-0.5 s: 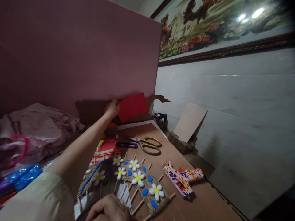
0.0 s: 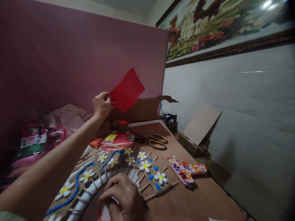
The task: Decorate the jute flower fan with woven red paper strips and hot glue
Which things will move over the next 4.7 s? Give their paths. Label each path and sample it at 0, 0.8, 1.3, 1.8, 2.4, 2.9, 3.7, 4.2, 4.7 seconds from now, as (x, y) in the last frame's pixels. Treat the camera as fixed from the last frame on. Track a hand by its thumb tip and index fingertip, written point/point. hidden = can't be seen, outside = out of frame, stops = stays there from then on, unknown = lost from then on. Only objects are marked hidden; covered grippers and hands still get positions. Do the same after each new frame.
red paper sheet: (127, 91) (95, 156) (100, 156) (91, 155) (91, 158) (71, 157) outside (104, 166) (38, 168)
large gold-handled scissors: (153, 140) (153, 140) (153, 140) (153, 140) (153, 140) (150, 138) (141, 150) (149, 159) (152, 206)
left hand: (110, 96)/(113, 95) (52, 146)/(55, 140) (48, 155)/(61, 148) (88, 170)/(87, 153) (82, 167)/(85, 156) (57, 160)/(57, 156) (82, 215)/(100, 190) outside/(114, 184) (78, 174)/(79, 162)
right hand: (105, 197)/(100, 198) (135, 159)/(116, 165) (120, 168)/(124, 165) (114, 177)/(119, 170) (147, 139)/(147, 138) (150, 139)/(151, 136) (127, 178)/(135, 161) (129, 166)/(142, 157) (130, 220)/(130, 186)

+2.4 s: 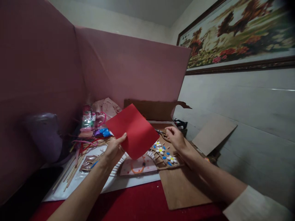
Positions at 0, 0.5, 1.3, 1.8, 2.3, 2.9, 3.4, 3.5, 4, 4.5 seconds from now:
red paper sheet: (132, 131) (119, 129) (136, 173) (142, 135) (110, 127) (102, 132) (101, 134) (101, 134) (99, 133) (98, 134)
large gold-handled scissors: (164, 135) (163, 133) (164, 132) (167, 139) (169, 161) (160, 176) (160, 174) stops
left hand: (128, 134)/(128, 129) (112, 128)/(113, 126) (135, 152)/(140, 147) (147, 160)/(146, 147) (129, 136)/(126, 131) (128, 135)/(127, 138) (129, 136)/(127, 133) (128, 137)/(127, 133) (128, 136)/(126, 133) (130, 136)/(131, 139)
right hand: (165, 129)/(164, 129) (164, 133)/(165, 131) (158, 141)/(161, 135) (157, 137)/(164, 136) (164, 152)/(157, 148) (157, 179)/(147, 175) (157, 177)/(147, 171) (156, 177)/(147, 171) (151, 179)/(148, 164) (151, 177)/(147, 162)

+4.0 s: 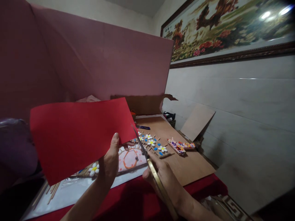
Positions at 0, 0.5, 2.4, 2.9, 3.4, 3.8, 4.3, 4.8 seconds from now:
red paper sheet: (82, 135) (80, 136) (100, 139) (102, 139) (106, 139) (109, 140) (110, 140) hidden
large gold-handled scissors: (151, 166) (150, 165) (154, 160) (153, 160) (156, 157) (157, 156) (156, 156) (158, 153)
left hand: (116, 134)/(114, 131) (118, 134)/(119, 136) (126, 141)/(130, 148) (125, 143)/(129, 148) (129, 145)/(133, 151) (130, 147)/(130, 148) (129, 148)/(131, 153) unknown
right hand: (143, 173)/(140, 158) (142, 170)/(138, 157) (148, 164)/(143, 159) (144, 167)/(141, 159) (151, 160)/(147, 164) (152, 157)/(146, 160) (148, 157)/(143, 156) (156, 152)/(148, 162)

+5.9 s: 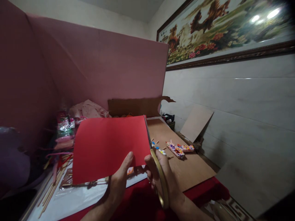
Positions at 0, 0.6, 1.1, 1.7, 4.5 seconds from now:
red paper sheet: (112, 147) (111, 148) (96, 143) (90, 143) (131, 114)
large gold-handled scissors: (153, 155) (153, 152) (155, 148) (161, 133) (157, 128)
left hand: (126, 157)/(126, 155) (129, 160)/(127, 157) (118, 146)/(121, 147) (113, 140)/(113, 143) (134, 113)/(134, 114)
right hand: (146, 154)/(142, 154) (148, 149)/(146, 157) (160, 139)/(144, 145) (154, 129)/(156, 129) (133, 178)/(129, 176)

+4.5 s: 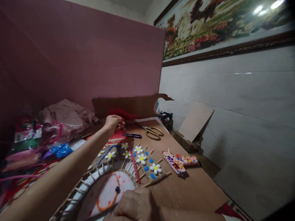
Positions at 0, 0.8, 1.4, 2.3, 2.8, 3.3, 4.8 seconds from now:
narrow red paper strip: (135, 167) (135, 166) (134, 132) (96, 187) (104, 192) (109, 194) (104, 191)
left hand: (123, 116)/(123, 116) (127, 147)/(132, 150) (127, 134)/(127, 134) (92, 196)/(96, 197) (102, 212)/(108, 199) (105, 220)/(107, 207) (102, 202)/(101, 202)
right hand: outside outside outside/(106, 220) (90, 182)/(91, 182) (115, 163)/(115, 172) (120, 161)/(119, 170) (104, 186)/(110, 190)

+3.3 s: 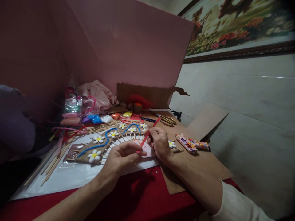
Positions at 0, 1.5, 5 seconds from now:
large gold-handled scissors: (165, 120) (165, 120) (158, 168)
narrow red paper strip: (149, 134) (148, 132) (132, 166)
left hand: (141, 155)/(141, 150) (138, 146)/(134, 148) (130, 143)/(128, 144)
right hand: (149, 124)/(145, 133) (139, 136)/(141, 141) (156, 157)/(157, 183)

